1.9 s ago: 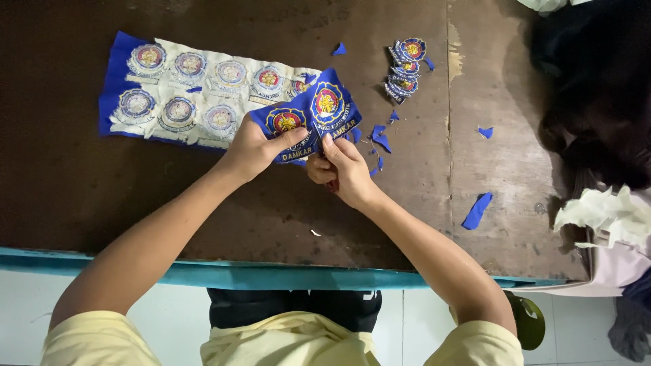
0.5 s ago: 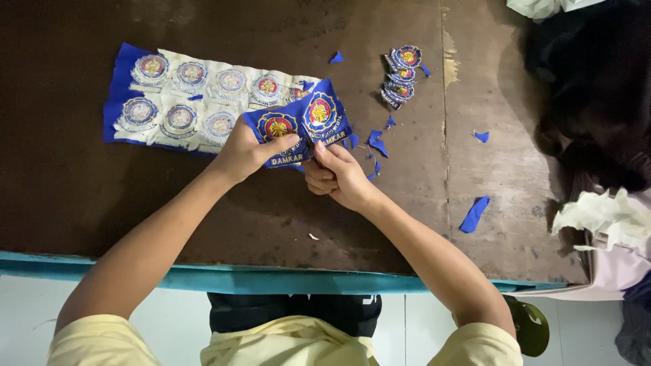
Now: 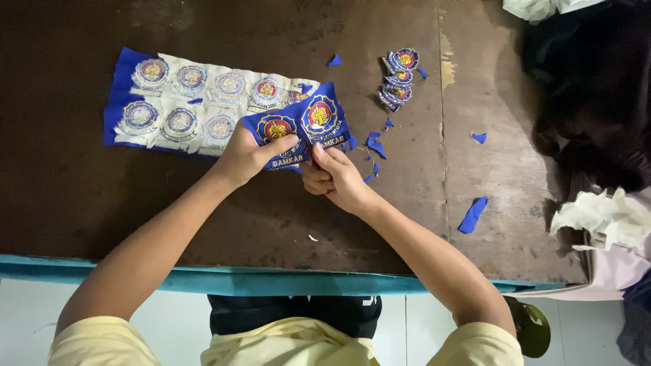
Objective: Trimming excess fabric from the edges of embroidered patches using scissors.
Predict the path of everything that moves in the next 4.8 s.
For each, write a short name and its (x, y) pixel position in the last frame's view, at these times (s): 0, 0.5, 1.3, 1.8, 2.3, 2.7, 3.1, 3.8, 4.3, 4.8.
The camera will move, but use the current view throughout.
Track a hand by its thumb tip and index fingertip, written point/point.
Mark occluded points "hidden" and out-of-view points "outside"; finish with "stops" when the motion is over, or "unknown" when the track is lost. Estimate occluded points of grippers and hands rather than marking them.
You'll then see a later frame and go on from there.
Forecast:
left hand: (300, 135)/(302, 125) (299, 132)/(301, 123) (299, 131)/(300, 122) (296, 129)/(298, 120) (299, 131)/(302, 124) (303, 134)/(304, 127) (296, 137)/(297, 124) (306, 147)/(306, 118) (301, 136)/(305, 123) (302, 142)/(305, 118)

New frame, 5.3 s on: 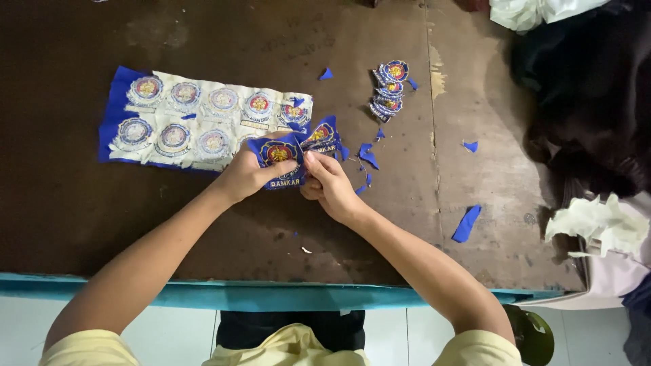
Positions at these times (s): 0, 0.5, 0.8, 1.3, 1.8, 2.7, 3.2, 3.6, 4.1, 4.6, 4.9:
left hand: (300, 162)/(304, 138) (295, 153)/(298, 139) (294, 153)/(297, 141) (296, 155)/(300, 144) stops
right hand: (309, 154)/(310, 174) (310, 155)/(303, 170) (311, 155)/(301, 170) (310, 154)/(305, 174) (310, 154)/(302, 168) (310, 151)/(300, 164) (313, 151)/(301, 164) (312, 152)/(298, 160) (311, 150)/(305, 171) stops

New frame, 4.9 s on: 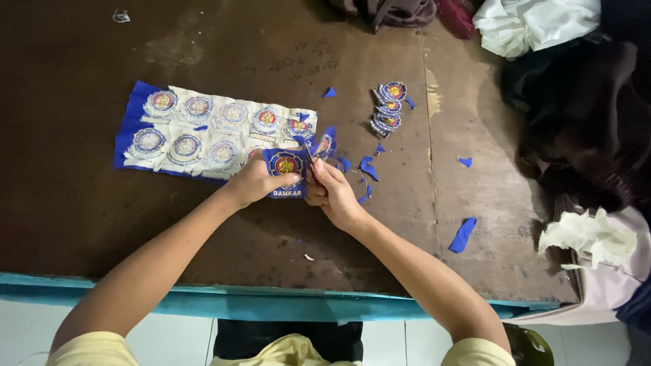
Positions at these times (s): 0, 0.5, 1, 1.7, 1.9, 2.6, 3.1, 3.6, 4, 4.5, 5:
blue embroidered DAMKAR patch: (286, 171) (285, 168) (285, 169) (270, 159) (259, 149) (263, 170) (268, 175) (269, 175) (281, 174) (324, 57) (341, 40)
blue embroidered DAMKAR patch: (325, 144) (317, 148) (305, 145) (273, 140) (291, 141) hidden hidden hidden (292, 138) (292, 138) hidden
red-handled thread snips: (312, 165) (310, 165) (311, 163) (320, 167) (325, 157) (298, 180) (296, 187) (303, 174) (321, 157) (444, 85) (543, 120)
left hand: (303, 177)/(305, 159) (304, 172)/(307, 148) (309, 173)/(312, 145) (282, 149)/(281, 140) (272, 153)/(272, 153) (279, 182)/(278, 178) (285, 189)/(283, 184) (287, 189)/(284, 184) (300, 182)/(301, 172) (197, 17)/outside (369, 87)/(357, 79)
right hand: (318, 160)/(308, 180) (316, 161)/(310, 181) (317, 160)/(310, 181) (324, 156)/(306, 166) (317, 163)/(304, 154) (304, 177)/(294, 196) (301, 182)/(300, 203) (309, 173)/(305, 195) (318, 166)/(306, 176) (384, 84)/(394, 79) (455, 73)/(443, 75)

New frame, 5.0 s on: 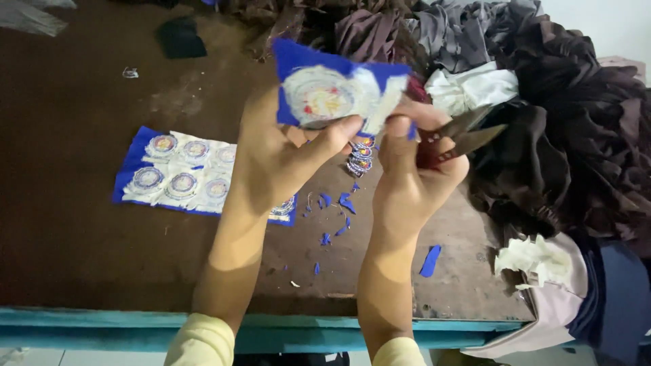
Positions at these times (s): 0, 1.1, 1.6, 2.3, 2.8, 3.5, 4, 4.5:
blue embroidered DAMKAR patch: (338, 95) (287, 79) (289, 87) (294, 89) (285, 86) (300, 97) (325, 108) (326, 115)
red-handled thread snips: (453, 140) (357, 123) (360, 122) (364, 123) (359, 115) (389, 113) (439, 149) (449, 151)
left hand: (355, 119)/(347, 116) (336, 103)/(297, 77) (337, 91)/(301, 89) (345, 96)/(310, 92) (331, 103)/(290, 48) (344, 108)/(323, 72) (363, 139)/(358, 104) (373, 119)/(367, 116)
right hand: (402, 114)/(397, 116) (366, 125)/(352, 135) (371, 125)/(367, 151) (372, 127)/(362, 143) (369, 124)/(361, 145) (391, 125)/(376, 115) (392, 122)/(388, 114) (377, 127)/(390, 127)

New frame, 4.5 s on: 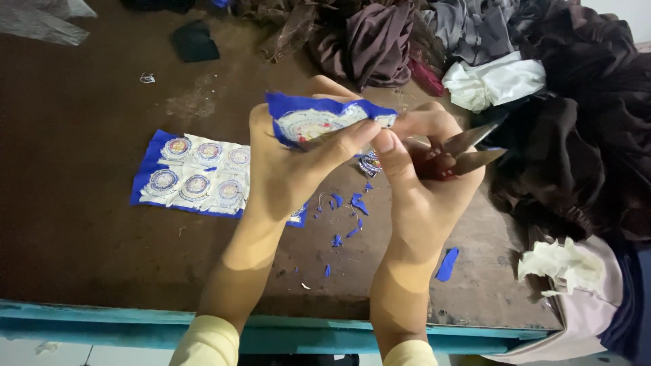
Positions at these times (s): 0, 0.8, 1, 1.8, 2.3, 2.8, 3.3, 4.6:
blue embroidered DAMKAR patch: (325, 119) (365, 56) (338, 69) (323, 87) (288, 80) (295, 113) (288, 96) (273, 88)
red-handled thread snips: (458, 155) (395, 195) (401, 191) (438, 139) (363, 148) (350, 144) (352, 148) (343, 147)
left hand: (375, 122)/(369, 119) (327, 104)/(370, 66) (343, 92)/(347, 66) (355, 123)/(346, 104) (331, 102)/(316, 95) (334, 108)/(319, 97) (333, 109)/(319, 102) (322, 109)/(314, 124)
right hand: (379, 130)/(394, 129) (375, 132)/(387, 118) (369, 127)/(376, 129) (384, 121)/(381, 125) (372, 134)/(351, 150) (363, 132)/(338, 156) (366, 134)/(337, 158) (352, 140)/(336, 159)

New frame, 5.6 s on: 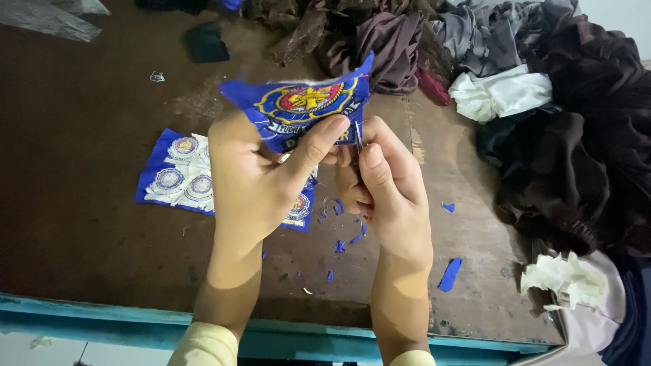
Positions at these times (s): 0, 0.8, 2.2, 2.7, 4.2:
blue embroidered DAMKAR patch: (305, 107) (304, 79) (336, 162) (350, 140) (323, 112)
red-handled thread snips: (360, 153) (357, 151) (432, 155) (448, 165) (371, 157)
left hand: (340, 118)/(332, 115) (330, 109)/(320, 85) (363, 137)/(328, 73) (380, 166)/(353, 147) (354, 129)/(339, 112)
right hand: (369, 148)/(345, 167) (368, 149)/(343, 172) (385, 153)/(377, 136) (386, 146)/(409, 140) (386, 148)/(362, 180)

